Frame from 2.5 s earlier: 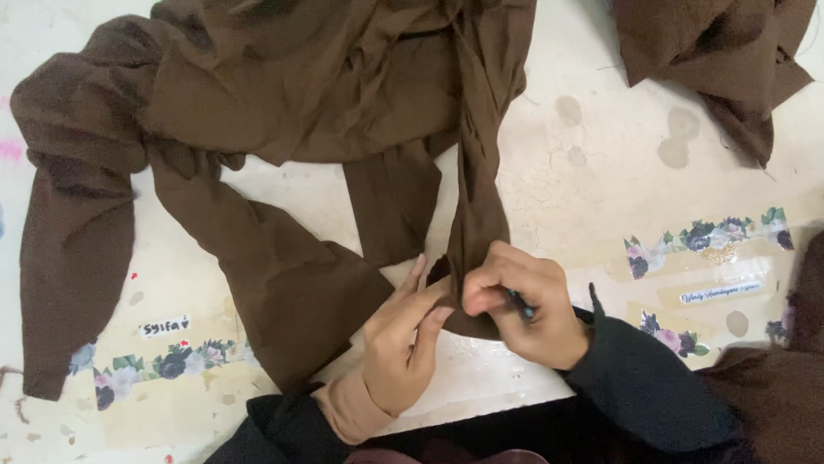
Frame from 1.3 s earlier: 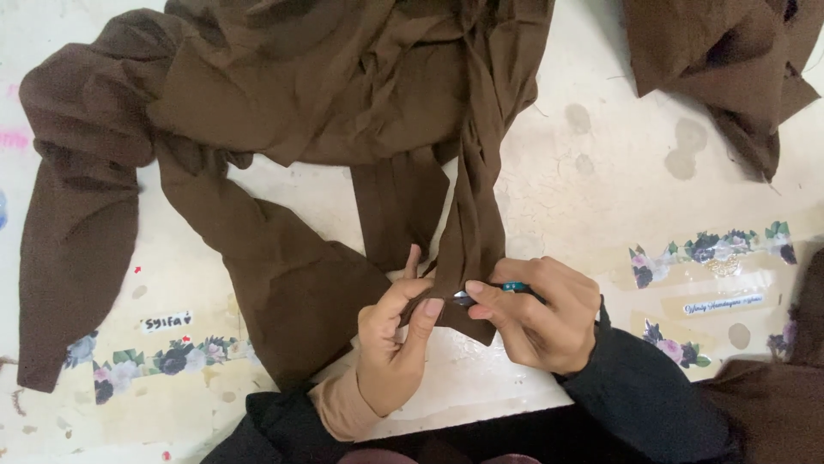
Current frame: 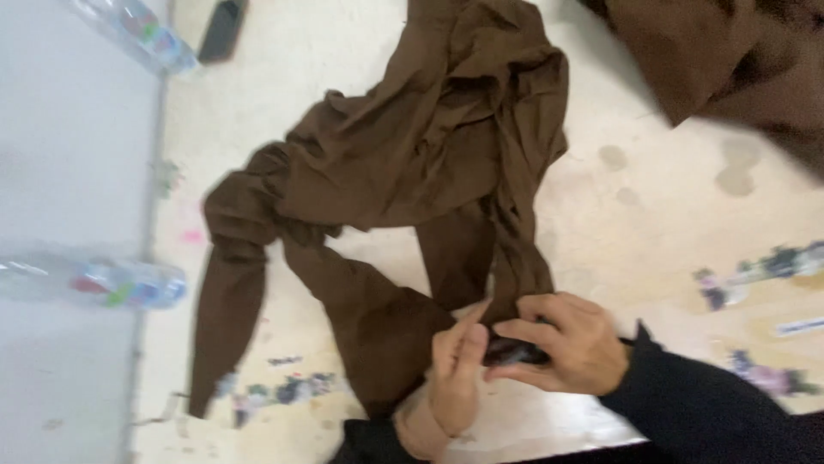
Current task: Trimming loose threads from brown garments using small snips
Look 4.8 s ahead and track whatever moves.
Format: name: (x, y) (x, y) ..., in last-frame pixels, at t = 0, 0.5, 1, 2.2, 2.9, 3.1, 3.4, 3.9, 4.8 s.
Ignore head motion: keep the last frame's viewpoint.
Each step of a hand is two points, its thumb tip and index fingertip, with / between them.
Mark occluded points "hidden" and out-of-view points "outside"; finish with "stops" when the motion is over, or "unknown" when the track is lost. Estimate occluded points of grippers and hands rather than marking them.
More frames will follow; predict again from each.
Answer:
brown long-sleeved shirt: (412, 187) (382, 203) (392, 212) (400, 209) (397, 199) (401, 202) (397, 204) (401, 205) (395, 210)
teal and black thread snips: (515, 352) (559, 336) (559, 284) (583, 260) (579, 233) (612, 214) (568, 296) (597, 299) (529, 349)
left hand: (481, 326)/(501, 304) (482, 317)/(467, 263) (497, 322)/(491, 312) (518, 327)/(515, 310) (437, 277)/(470, 290) (473, 318)/(479, 310) (489, 318)/(490, 315) (480, 314)/(473, 278) (406, 308)/(497, 282)
right hand: (486, 382)/(505, 325) (517, 331)/(518, 336) (514, 277)/(526, 285) (543, 241)/(547, 250) (559, 199)/(561, 223) (607, 185)/(584, 168) (511, 299)/(517, 269) (559, 293)/(557, 308) (485, 323)/(479, 304)

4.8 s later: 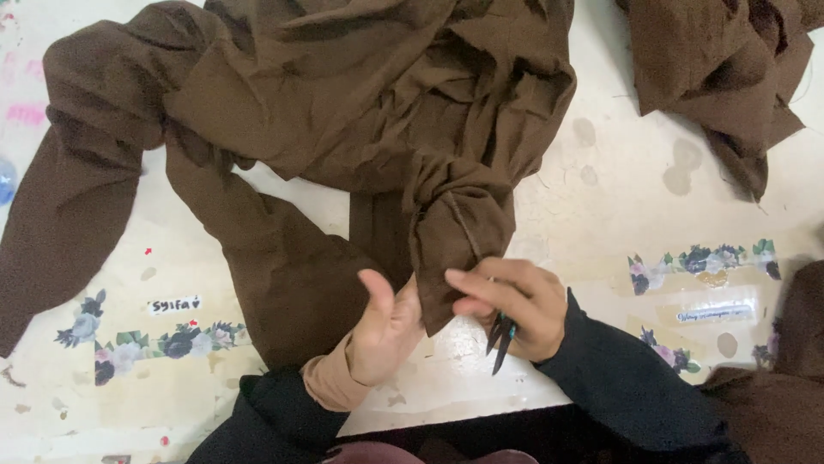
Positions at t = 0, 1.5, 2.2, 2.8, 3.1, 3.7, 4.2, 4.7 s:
teal and black thread snips: (503, 334) (577, 273) (541, 282) (528, 299) (547, 268) (487, 289) (512, 336) (523, 338)
left hand: (358, 268)/(469, 250) (450, 292)/(422, 205) (478, 300)/(461, 293) (474, 297)/(461, 298) (447, 302)/(449, 306) (450, 311)/(446, 319) (454, 311)/(448, 320) (439, 298)/(445, 315)
right hand: (455, 298)/(453, 276) (529, 247)/(526, 241) (493, 281)/(484, 288) (488, 276)/(474, 284) (535, 295)/(525, 239) (475, 302)/(479, 282) (468, 353)/(479, 310) (489, 302)/(473, 302)

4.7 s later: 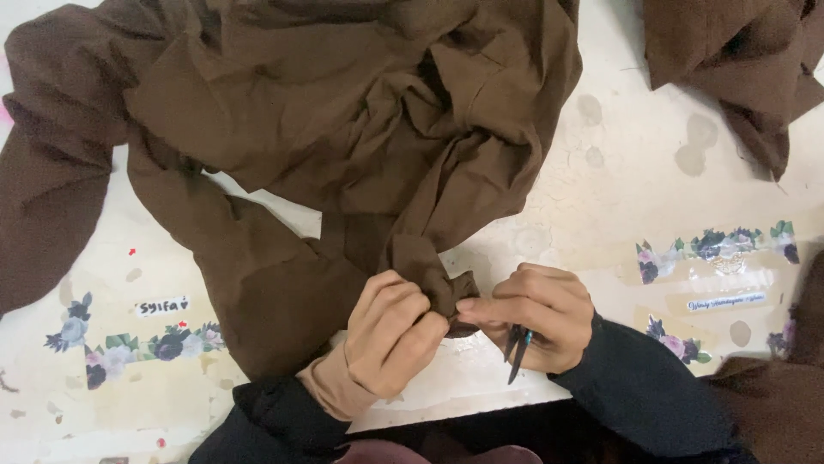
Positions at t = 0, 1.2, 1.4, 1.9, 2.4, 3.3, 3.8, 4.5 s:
teal and black thread snips: (519, 343) (529, 331) (518, 338) (530, 310) (506, 303) (491, 301) (494, 304) (494, 310)
left hand: (428, 303)/(435, 320) (430, 313)/(422, 331) (444, 314)/(447, 320) (462, 333)/(442, 343) (448, 315)/(439, 335) (457, 334)/(448, 338) (442, 322)/(432, 339) (442, 328)/(432, 344)
right hand: (482, 305)/(465, 305) (471, 368)/(514, 299) (465, 312)/(471, 291) (481, 306)/(481, 302) (487, 315)/(479, 281) (472, 306)/(466, 285) (477, 313)/(471, 292) (479, 321)/(469, 299)

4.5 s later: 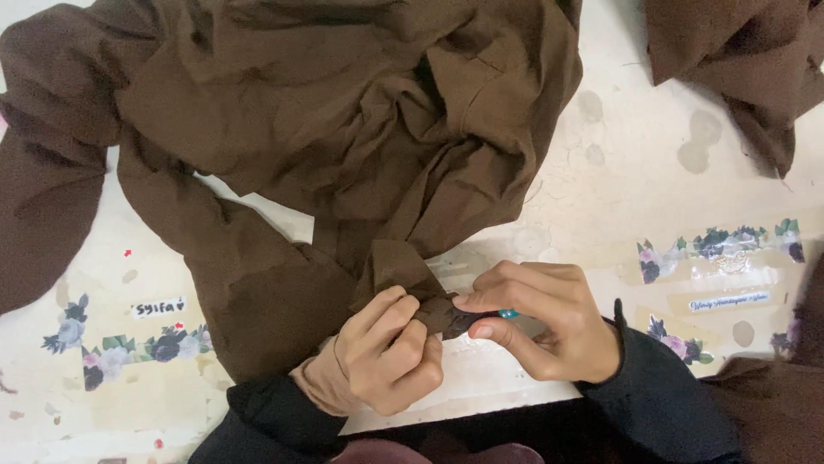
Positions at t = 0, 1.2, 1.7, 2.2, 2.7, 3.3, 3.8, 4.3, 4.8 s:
teal and black thread snips: (487, 316) (486, 337) (479, 335) (519, 273) (545, 267) (518, 323) (531, 279) (556, 235) (542, 227)
left hand: (436, 332)/(426, 349) (432, 346)/(429, 364) (431, 346)/(427, 363) (433, 390)/(436, 390) (413, 343)/(430, 264) (453, 303)/(464, 309) (434, 311)/(446, 295) (398, 254)/(431, 280) (414, 284)/(401, 269)
right hand: (472, 327)/(462, 304) (488, 343)/(475, 324) (479, 342)/(470, 327) (487, 297)/(472, 198) (493, 265)/(508, 282) (477, 285)/(461, 298) (494, 297)/(471, 244) (527, 222)/(518, 241) (508, 237)/(524, 258)

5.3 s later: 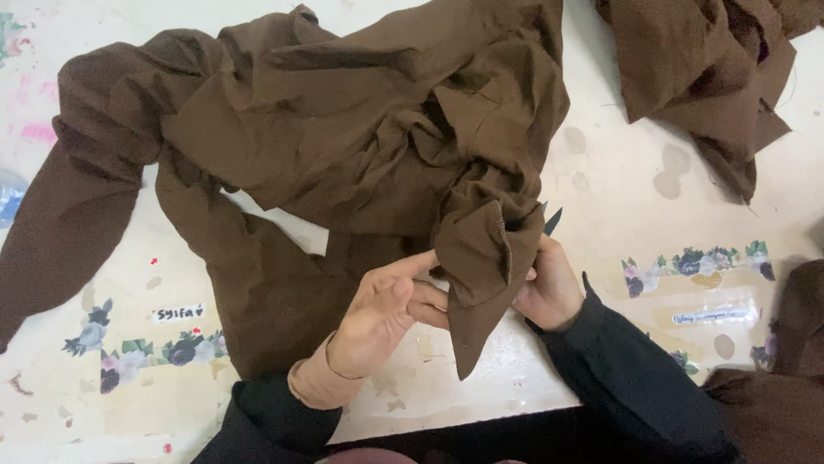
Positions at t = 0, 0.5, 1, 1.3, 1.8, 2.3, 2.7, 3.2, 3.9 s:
brown long-sleeved shirt: (367, 146) (363, 152) (339, 174) (344, 156) (347, 160) (351, 151) (356, 147) (367, 146) (368, 146)
teal and black thread snips: (547, 229) (573, 224) (568, 220) (504, 229) (521, 259) (530, 274) (512, 291) (525, 291) (490, 271)
left hand: (408, 280)/(457, 252) (449, 315)/(445, 271) (400, 167)/(387, 181) (464, 270)/(438, 217) (416, 276)/(429, 281) (422, 296)/(411, 324) (429, 313)/(415, 342) (442, 296)/(426, 312) (440, 281)/(413, 297)
right hand: (511, 241)/(533, 255) (557, 215)/(554, 249) (556, 203)/(540, 171) (471, 217)/(478, 219) (485, 236)/(477, 228) (484, 261)/(504, 229) (462, 292)/(454, 283) (486, 277)/(482, 284) (471, 285)/(473, 263)

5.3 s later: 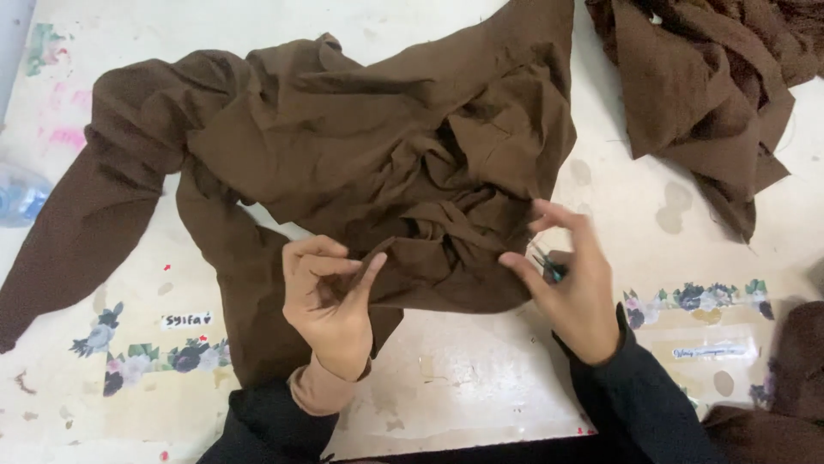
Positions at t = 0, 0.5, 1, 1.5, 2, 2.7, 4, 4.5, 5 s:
teal and black thread snips: (550, 267) (508, 296) (502, 315) (494, 312) (507, 323) (503, 339) (560, 279) (571, 286) (546, 293)
left hand: (379, 253)/(361, 273) (422, 294)/(438, 299) (434, 296)/(438, 301) (434, 301)/(443, 305) (444, 309)/(451, 310) (445, 312)/(449, 319) (393, 312)/(393, 296) (431, 364)/(422, 354) (445, 308)/(454, 308)
right hand: (507, 254)/(532, 232) (451, 290)/(451, 272) (470, 293)/(461, 284) (469, 300)/(455, 288) (466, 323)/(465, 312) (466, 334)/(461, 314) (527, 272)/(519, 276) (536, 287)/(534, 297) (513, 290)/(506, 300)

